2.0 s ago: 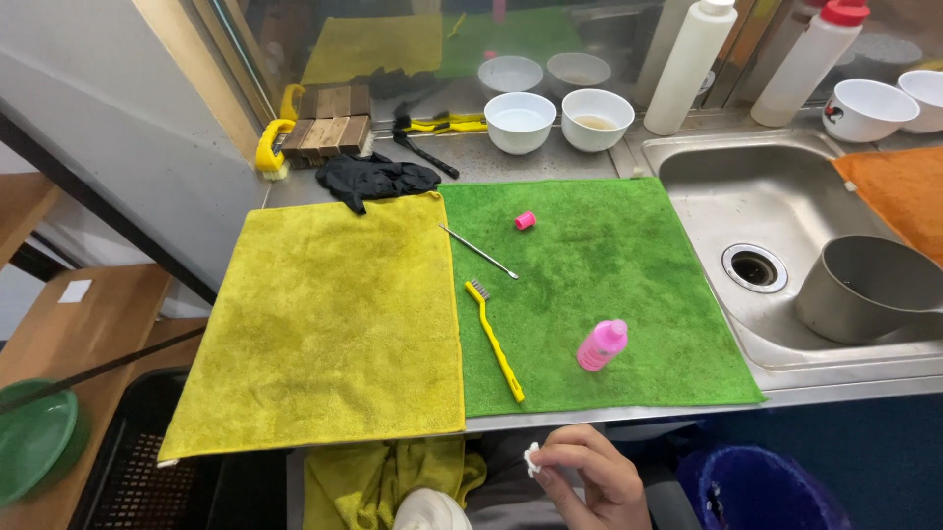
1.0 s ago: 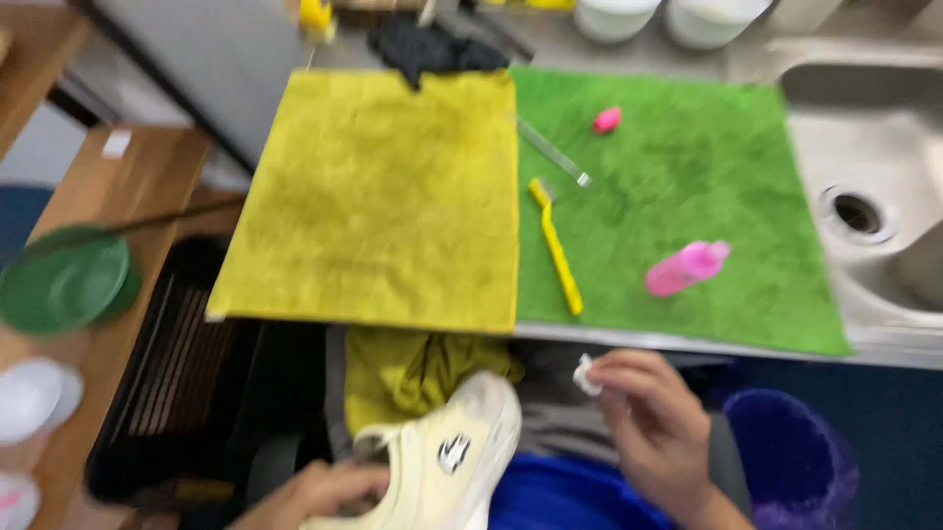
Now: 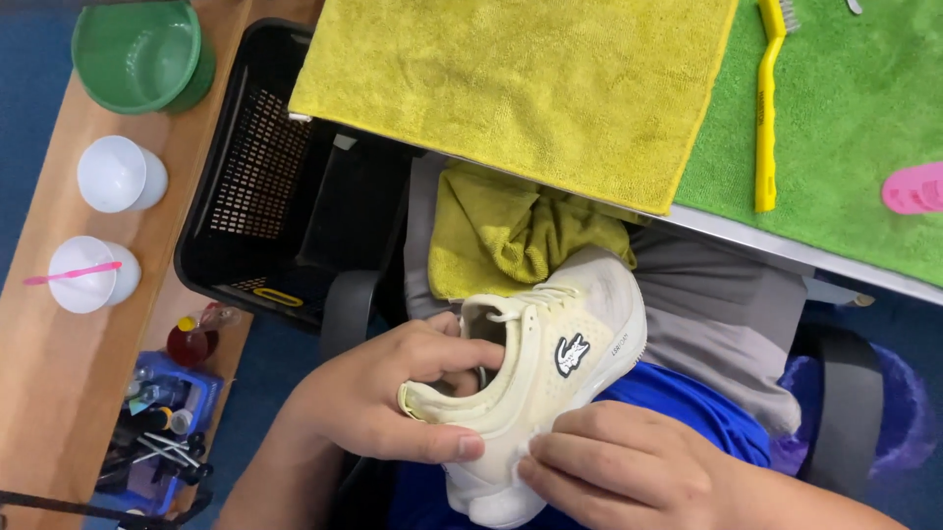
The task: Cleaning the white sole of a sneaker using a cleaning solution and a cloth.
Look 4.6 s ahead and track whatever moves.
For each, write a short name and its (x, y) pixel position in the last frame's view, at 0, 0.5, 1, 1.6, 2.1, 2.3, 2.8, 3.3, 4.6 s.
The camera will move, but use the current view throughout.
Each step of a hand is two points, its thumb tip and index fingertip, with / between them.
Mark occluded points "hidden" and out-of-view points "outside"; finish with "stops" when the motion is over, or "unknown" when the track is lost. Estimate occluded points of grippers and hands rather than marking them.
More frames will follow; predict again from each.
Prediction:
cream Lacoste sneaker: (538, 375) (511, 372) (512, 364) (530, 376) (560, 379) (512, 417) (512, 422) (518, 422) (533, 353)
small white cloth wad: (530, 449) (589, 391) (686, 332) (755, 334) (755, 320) (771, 326) (734, 384) (721, 379) (715, 265)
left hand: (477, 454)/(516, 371) (435, 438)/(485, 357) (432, 429)/(460, 317) (417, 455)/(455, 363) (447, 431)/(493, 401) (290, 406)/(374, 386) (401, 448)/(413, 414) (412, 452)/(435, 414) (444, 364)/(414, 354)
right hand: (556, 487)/(522, 468) (613, 420)/(592, 387) (704, 346)/(694, 344) (771, 343)/(773, 340) (766, 334)/(772, 326) (781, 339)/(785, 334) (757, 407)/(738, 391) (760, 413)/(717, 389) (729, 269)/(718, 266)

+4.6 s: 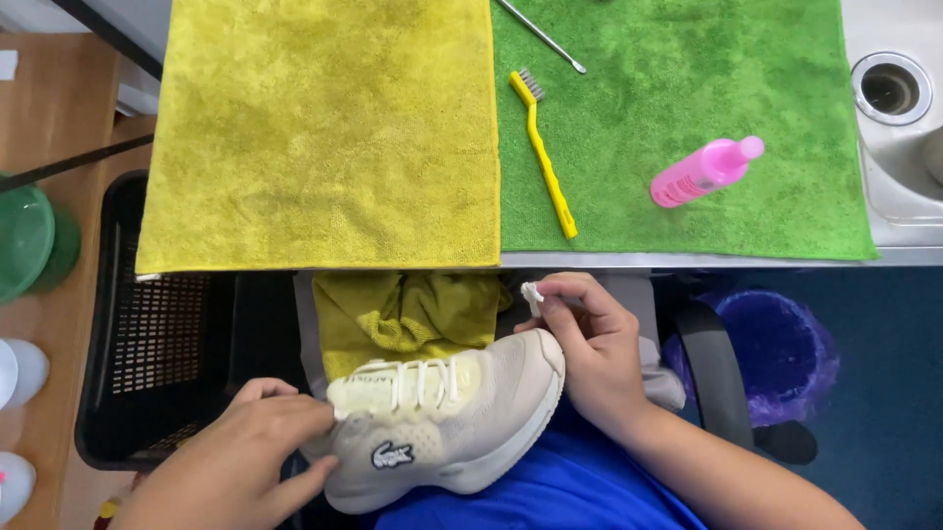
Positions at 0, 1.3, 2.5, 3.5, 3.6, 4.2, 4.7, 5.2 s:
cream Lacoste sneaker: (427, 421) (448, 407) (412, 402) (419, 415) (421, 414) (424, 407) (424, 400) (423, 398)
small white cloth wad: (532, 297) (614, 352) (626, 311) (574, 384) (568, 388) (536, 400) (534, 381) (534, 395)
left hand: (342, 464)/(307, 468) (429, 405)/(375, 419) (401, 436)/(355, 406) (401, 350)/(355, 379) (404, 350)/(354, 379) (406, 342)/(379, 348) (405, 341)/(378, 320) (407, 340)/(384, 347)
right hand: (543, 298)/(535, 297) (636, 359)/(625, 357) (642, 316)/(625, 316) (588, 393)/(577, 389) (587, 397)/(575, 397) (560, 416)/(537, 402) (565, 395)/(540, 387) (565, 409)/(539, 397)

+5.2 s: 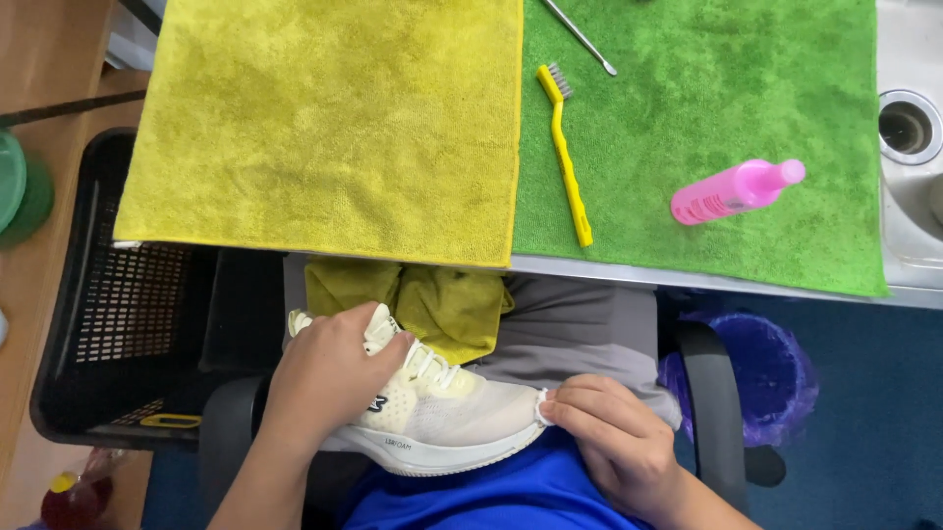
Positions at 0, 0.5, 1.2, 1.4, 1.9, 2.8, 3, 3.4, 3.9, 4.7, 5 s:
cream Lacoste sneaker: (418, 397) (414, 397) (413, 395) (412, 402) (414, 387) (414, 359) (414, 356) (415, 402) (418, 400) (416, 409) (412, 446)
small white cloth wad: (542, 406) (538, 414) (540, 403) (558, 399) (541, 393) (844, 221) (864, 173) (805, 153) (834, 150) (827, 151) (774, 262)
pink plastic bottle: (734, 191) (734, 191) (734, 191) (734, 191) (734, 191) (734, 191) (734, 191) (734, 186) (748, 179) (756, 177) (758, 178)
left hand: (407, 335)/(380, 340) (406, 333)/(374, 304) (403, 336)/(373, 310) stops
right hand: (574, 424)/(546, 409) (566, 434)/(540, 413) (569, 421)/(545, 406) (582, 414)/(565, 399) (565, 401)/(539, 396) (823, 227)/(843, 223) (867, 178)/(873, 166) (781, 164)/(800, 157) (762, 164)/(844, 154) (789, 167)/(832, 153) (804, 264)/(797, 263)

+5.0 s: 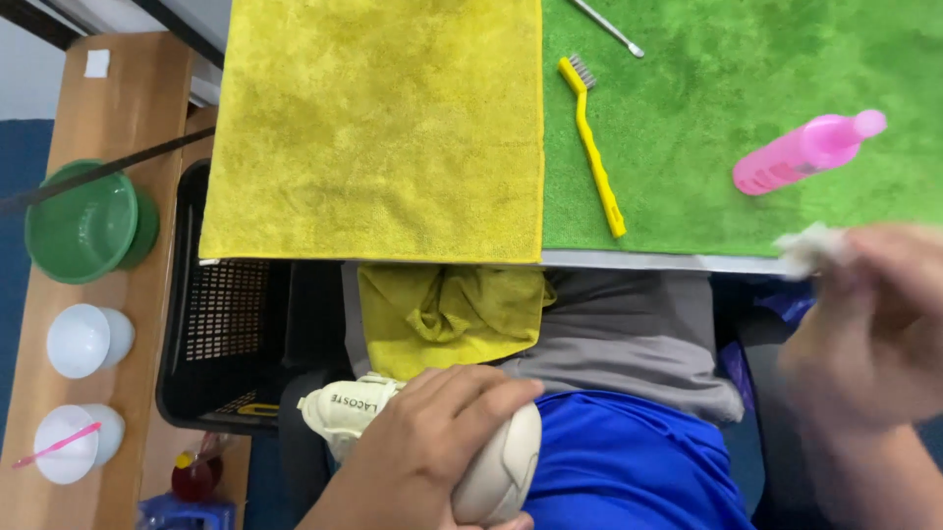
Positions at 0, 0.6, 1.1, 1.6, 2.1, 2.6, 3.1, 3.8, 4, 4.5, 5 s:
cream Lacoste sneaker: (427, 442) (425, 459) (415, 451) (413, 452) (406, 457) (403, 459) (400, 454) (404, 446) (407, 445) (412, 441) (398, 452)
small white cloth wad: (809, 250) (543, 430) (542, 448) (543, 445) (545, 422) (550, 427) (532, 440) (540, 444) (533, 464) (537, 405) (577, 396)
left hand: (536, 521)/(538, 385) (548, 516)/(537, 407) (543, 505)/(530, 395) (540, 512)/(542, 402) (533, 521)/(538, 409) (525, 520)/(532, 411) (524, 515)/(530, 408) (529, 513)/(532, 403) (533, 508)/(535, 398) (529, 504)/(536, 389) (486, 487)/(499, 451)
right hand: (844, 251)/(836, 250) (588, 504)/(553, 460) (576, 487)/(547, 450) (577, 483)/(552, 452) (579, 489)/(550, 445) (576, 473)/(554, 441) (566, 487)/(541, 443) (573, 483)/(546, 451) (568, 479)/(546, 461) (571, 457)/(548, 430) (606, 408)/(591, 407)

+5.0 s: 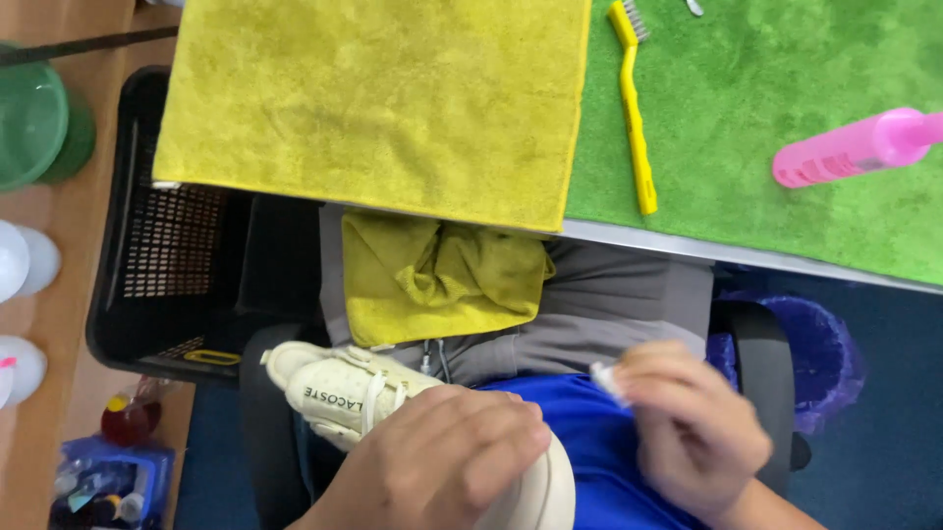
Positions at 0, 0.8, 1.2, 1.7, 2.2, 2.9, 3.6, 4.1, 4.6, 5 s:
cream Lacoste sneaker: (420, 430) (391, 416) (381, 416) (398, 405) (395, 399) (395, 405) (384, 417) outside outside outside
small white cloth wad: (607, 381) (595, 426) (526, 447) (449, 462) (458, 419) (450, 417) outside (621, 359) (449, 423) (154, 481)
left hand: (520, 476)/(539, 439) (432, 522)/outside outside (423, 529)/outside (434, 521)/(455, 503) (433, 517)/(451, 504) outside outside/(101, 435) outside/(193, 373) outside/(243, 402)
right hand: (639, 397)/(621, 394) (618, 439)/(609, 432) (547, 463)/(532, 452) (480, 508)/(454, 476) (503, 457)/(470, 445) (487, 417)/(456, 424) outside (652, 395)/(632, 376) (476, 451)/(453, 431) outside/(168, 510)

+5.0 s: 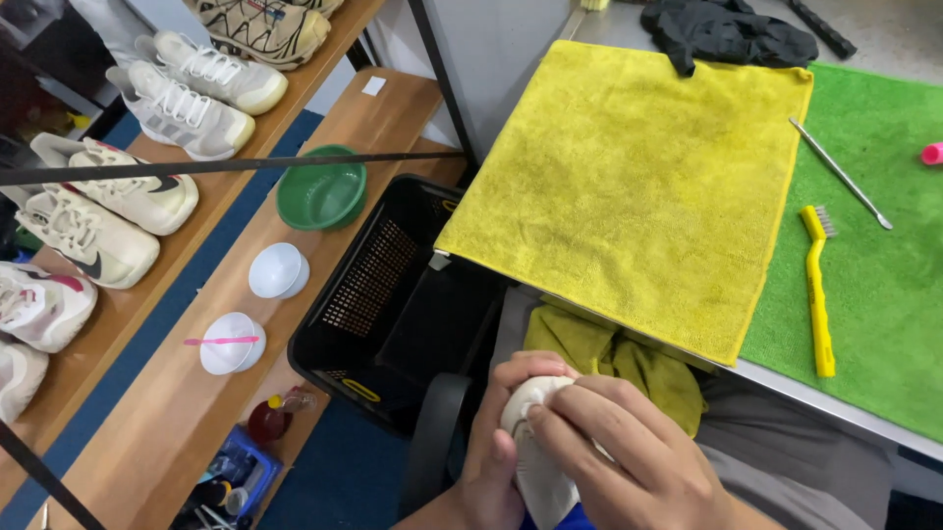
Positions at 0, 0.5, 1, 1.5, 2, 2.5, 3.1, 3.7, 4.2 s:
cream Lacoste sneaker: (542, 449) (528, 455) (533, 451) (561, 451) (549, 438) (573, 425) (598, 401) (606, 393) (599, 382)
small white cloth wad: (539, 399) (539, 401) (555, 411) (585, 416) (599, 396) (621, 377) (702, 393) (706, 397) (712, 398)
left hand: (499, 444)/(565, 382) (491, 447)/(554, 387) (484, 437)/(542, 376) (520, 442)/(571, 380) (490, 421)/(543, 361) (513, 434)/(558, 369) (542, 379)/(580, 337) (567, 342)/(599, 311) (560, 336)/(591, 304)
right hand: (545, 446)/(532, 420) (552, 444)/(539, 418) (564, 453)/(550, 424) (593, 458)/(580, 433) (616, 425)/(601, 404) (645, 410)/(616, 391) (718, 395)/(706, 382) (708, 404)/(704, 396) (716, 404)/(710, 399)

